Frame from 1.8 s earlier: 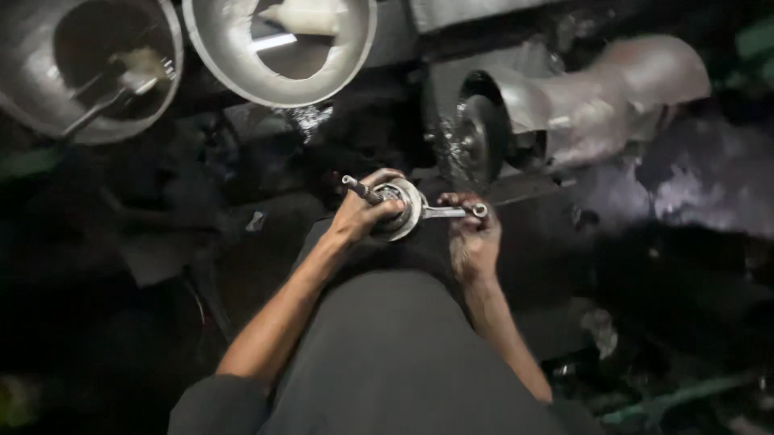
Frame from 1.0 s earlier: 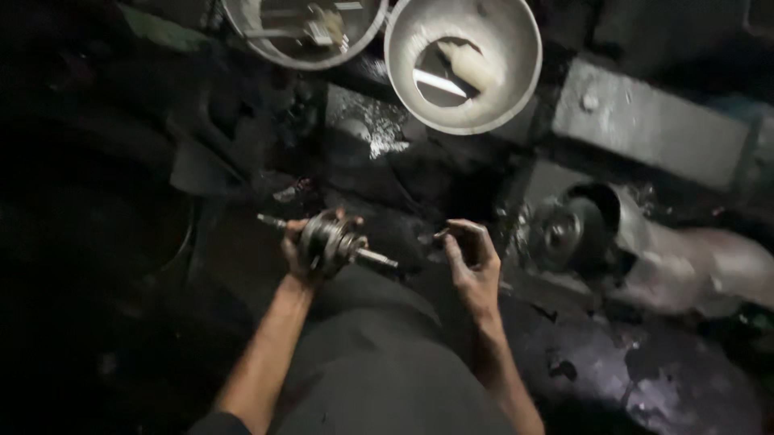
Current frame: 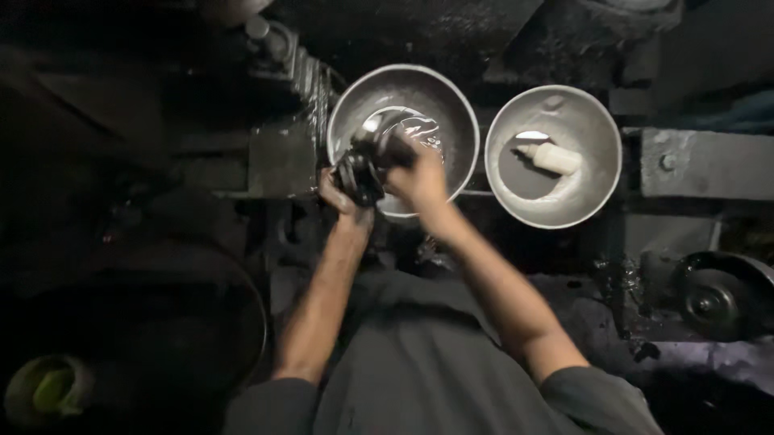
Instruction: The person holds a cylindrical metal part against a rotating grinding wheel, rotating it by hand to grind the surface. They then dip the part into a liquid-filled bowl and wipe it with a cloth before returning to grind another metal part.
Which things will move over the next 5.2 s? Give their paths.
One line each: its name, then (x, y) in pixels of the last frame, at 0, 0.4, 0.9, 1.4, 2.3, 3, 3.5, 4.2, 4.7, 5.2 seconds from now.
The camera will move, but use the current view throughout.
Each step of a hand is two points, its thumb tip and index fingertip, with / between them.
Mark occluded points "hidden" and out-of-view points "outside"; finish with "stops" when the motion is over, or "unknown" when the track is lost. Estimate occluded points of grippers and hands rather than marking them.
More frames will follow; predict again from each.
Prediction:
metal crankshaft with connecting rod: (359, 176) (369, 177) (369, 171) (379, 153) (368, 168) (331, 139) (347, 136) (425, 154) (459, 161) (501, 162)
long-handled cleaning brush: (403, 145) (430, 135) (442, 115) (442, 121) (492, 95) (403, 190) (363, 187) stops
white plastic squeeze bottle: (553, 158) (553, 158) (553, 158) (553, 158) (553, 158) (553, 158) (553, 158) (767, 180) (643, 184) (612, 180)
left hand: (324, 165)/(353, 151) (339, 144)/(383, 137) (351, 149)/(363, 143) (375, 137)/(356, 123) (340, 139)/(377, 139) (317, 112)/(350, 101) (334, 102)/(369, 92) (433, 134)/(469, 135) (471, 145)/(502, 149) (543, 164)/(557, 158)
right hand: (393, 175)/(391, 135) (423, 154)/(428, 144) (424, 143)/(421, 127) (424, 132)/(417, 111) (462, 123)/(475, 102) (389, 188)/(391, 184) (494, 187)/(507, 156) outside (634, 195)/(700, 170) (608, 185)/(659, 176)

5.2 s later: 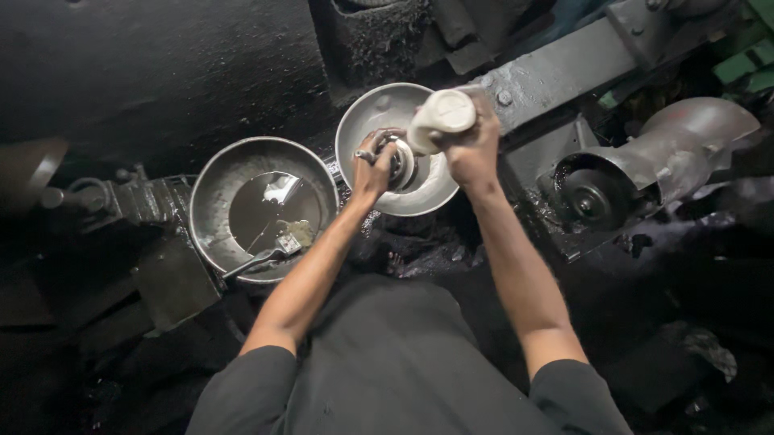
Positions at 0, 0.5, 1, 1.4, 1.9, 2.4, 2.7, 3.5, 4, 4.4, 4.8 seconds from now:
metal crankshaft with connecting rod: (393, 162) (414, 166) (409, 171) (409, 186) (442, 222) stops
white plastic squeeze bottle: (441, 118) (453, 158) (456, 159) (450, 173) (478, 210) stops
finned engine cylinder block: hidden hidden hidden hidden hidden hidden hidden hidden hidden outside (610, 392)
left hand: (391, 146)/(401, 133) (433, 173)/(428, 141) (416, 188)/(436, 156) (411, 181)/(415, 159) (382, 246)/(380, 235) (384, 286)/(379, 281) (437, 339)/(439, 308) (606, 399)/(603, 374) (614, 399)/(612, 375) (611, 422)/(615, 386) (608, 423)/(611, 352)
right hand: (421, 128)/(442, 95) (454, 175)/(463, 150) (450, 187)/(455, 163) (466, 182)/(467, 165) (401, 278)/(408, 286) (440, 307)/(441, 305) (537, 390)/(533, 393) outside outside outside (634, 386)/(602, 369)

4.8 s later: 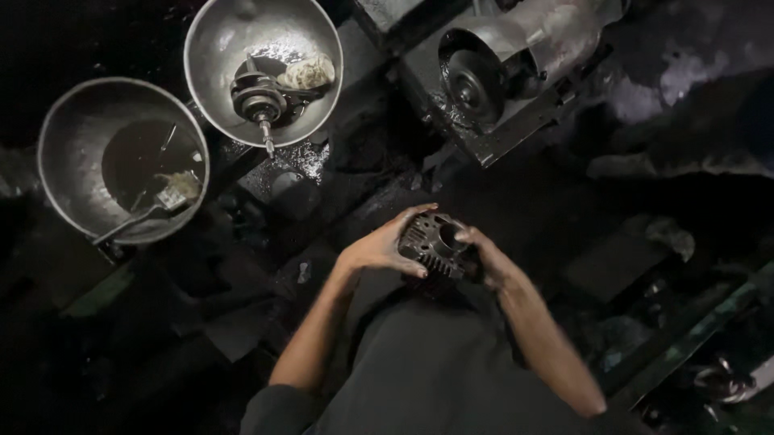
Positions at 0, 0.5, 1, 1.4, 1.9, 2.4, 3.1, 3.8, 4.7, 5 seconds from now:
finned engine cylinder block: (437, 244) (452, 204) (494, 175) (501, 168) (488, 165) (481, 165) (481, 189) (515, 184) (497, 181) (506, 169)
left hand: (425, 274)/(434, 206) (439, 193)/(446, 178) (488, 159)/(485, 151) (491, 152)/(486, 146) (478, 146)/(485, 146) (465, 146)/(486, 154) (455, 169)/(480, 165) (504, 177)/(487, 152) (478, 166)/(480, 159) (483, 157)/(492, 157)
right hand: (458, 233)/(442, 224) (474, 193)/(468, 176) (511, 172)/(503, 155) (516, 165)/(525, 133) (500, 158)/(511, 138) (485, 157)/(518, 133) (520, 166)/(513, 158) (536, 176)/(539, 146) (515, 165)/(526, 148) (517, 155)/(539, 141)

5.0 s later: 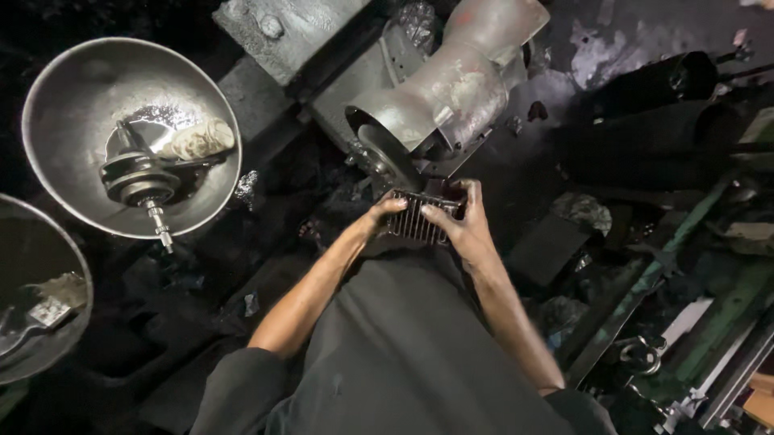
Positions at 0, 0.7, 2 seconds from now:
finned engine cylinder block: (423, 215) (404, 218) (424, 238)
left hand: (400, 203)/(413, 196) (381, 201)/(409, 202) (425, 238)/(402, 213)
right hand: (425, 210)/(447, 188) (398, 221)/(435, 193) (459, 224)/(435, 220)

